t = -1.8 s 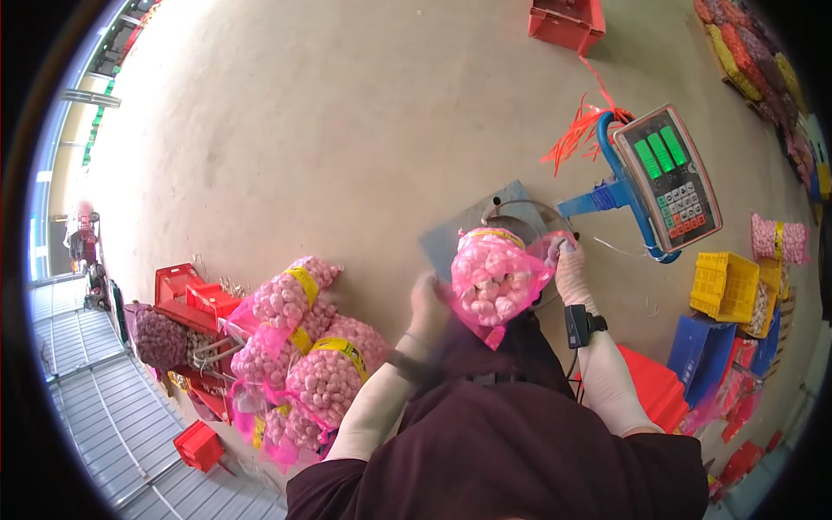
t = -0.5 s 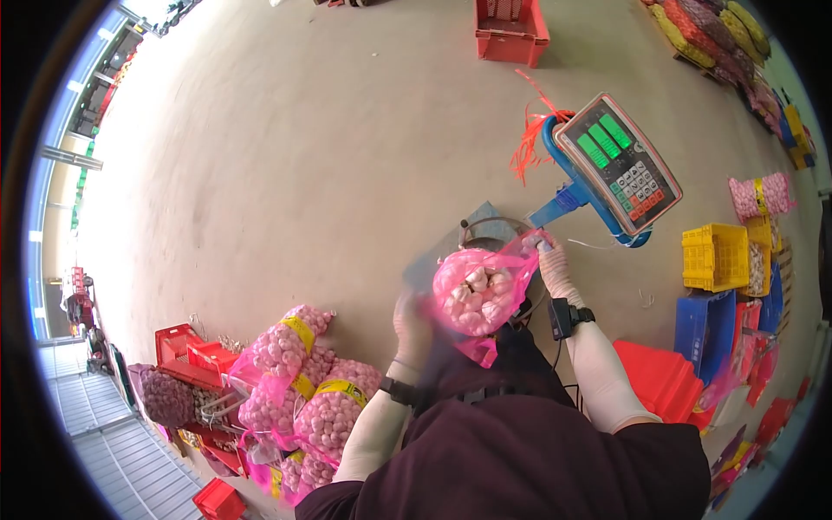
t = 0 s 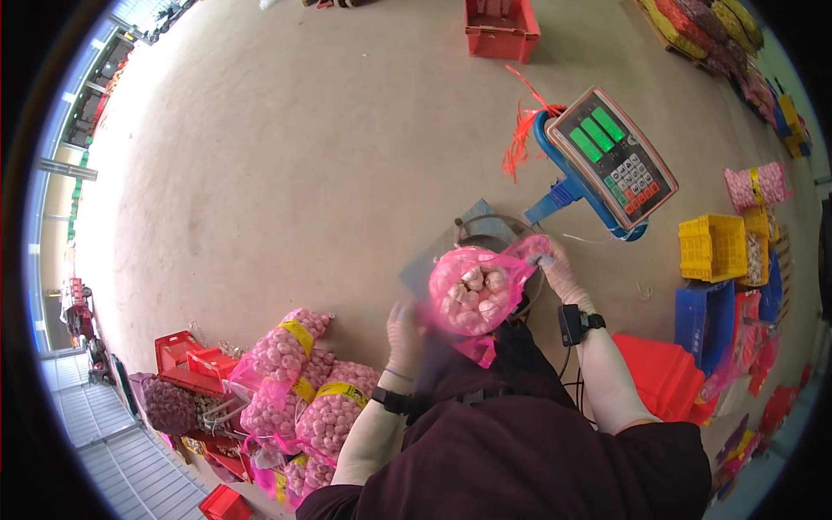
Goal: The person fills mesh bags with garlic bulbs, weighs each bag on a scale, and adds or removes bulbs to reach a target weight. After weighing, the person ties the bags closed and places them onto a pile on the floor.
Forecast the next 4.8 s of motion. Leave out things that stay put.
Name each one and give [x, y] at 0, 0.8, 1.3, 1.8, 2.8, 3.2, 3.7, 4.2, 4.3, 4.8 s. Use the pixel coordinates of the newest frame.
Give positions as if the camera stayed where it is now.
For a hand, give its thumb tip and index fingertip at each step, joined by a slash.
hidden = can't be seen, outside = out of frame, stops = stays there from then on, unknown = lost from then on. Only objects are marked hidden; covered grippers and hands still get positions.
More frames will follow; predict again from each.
full pink mesh bag of garlic: [473, 290] [474, 295] [489, 295] [467, 281] [430, 261] [439, 263] [489, 299] [471, 298] [472, 297] [480, 295]
handful of white garlic bulbs: hidden hidden hidden hidden hidden hidden [523, 384] [509, 310] [528, 327] [513, 397]
left hand: [412, 304]/[416, 304] [419, 315]/[419, 315] [415, 312]/[418, 315] [385, 290]/[383, 276] [366, 270]/[371, 257] [375, 273]/[378, 260] [424, 311]/[429, 316] [433, 306]/[437, 308] [429, 303]/[434, 306] [431, 298]/[430, 296]
right hand: [537, 250]/[532, 243] [575, 287]/[574, 274] [506, 404]/[502, 406] [473, 363]/[472, 362] [479, 359]/[483, 359] [484, 350]/[487, 349] [518, 391]/[521, 373] [496, 320]/[524, 293] [508, 333]/[540, 308] [498, 405]/[521, 382]

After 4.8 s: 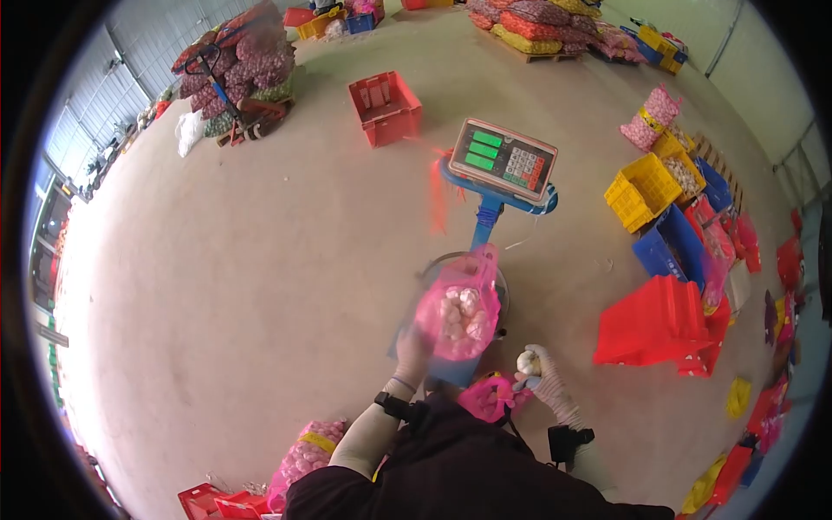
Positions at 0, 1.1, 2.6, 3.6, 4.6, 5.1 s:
full pink mesh bag of garlic: [460, 312] [456, 317] [461, 324] [447, 284] [441, 295] [437, 312]
left hand: [421, 326]/[420, 327] [418, 326]/[421, 332] [448, 350]/[432, 347] [416, 324]/[417, 328] [440, 383]/[444, 380] [425, 376]/[429, 375]
right hand: [520, 376]/[526, 348] [508, 321]/[516, 300] [534, 407]/[535, 407] [540, 402]/[540, 400] [470, 285]/[480, 273] [468, 303]/[466, 296]

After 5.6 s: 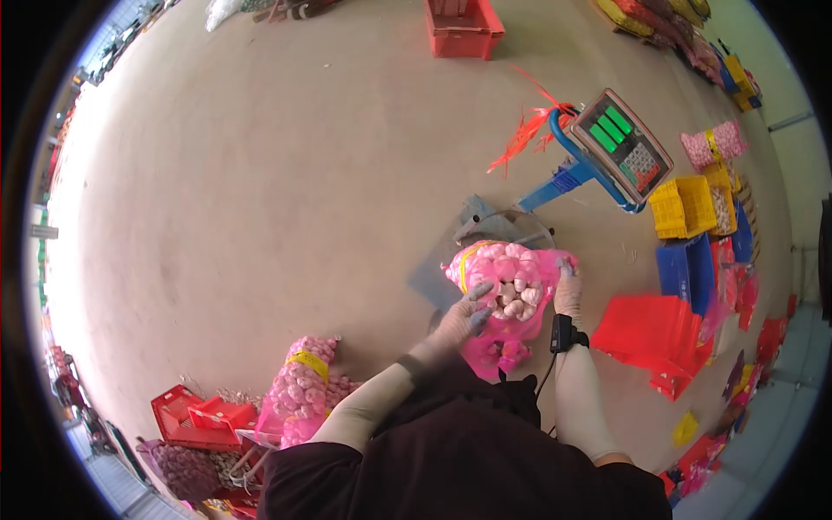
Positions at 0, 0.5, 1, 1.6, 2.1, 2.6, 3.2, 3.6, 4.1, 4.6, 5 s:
full pink mesh bag of garlic: [502, 285] [497, 285] [516, 275] [506, 269] [506, 264] [509, 269] stops
left hand: [488, 310]/[494, 300] [449, 290]/[454, 292] [483, 292]/[491, 304] [498, 294]/[495, 293] [485, 287]/[487, 291] [500, 296]/[499, 296] [503, 292]/[496, 291] [498, 299]/[500, 300] [503, 312]/[500, 307] [424, 382]/[428, 387] [436, 345]/[436, 349]
right hand: [562, 261]/[560, 262] [529, 247]/[524, 244] [544, 215]/[536, 208] [526, 209]/[520, 201] [521, 192]/[517, 186] [534, 199]/[529, 199] [519, 194]/[512, 186] [533, 198]/[527, 194] [578, 212]/[572, 220] [600, 308]/[600, 311] [586, 294]/[586, 295]

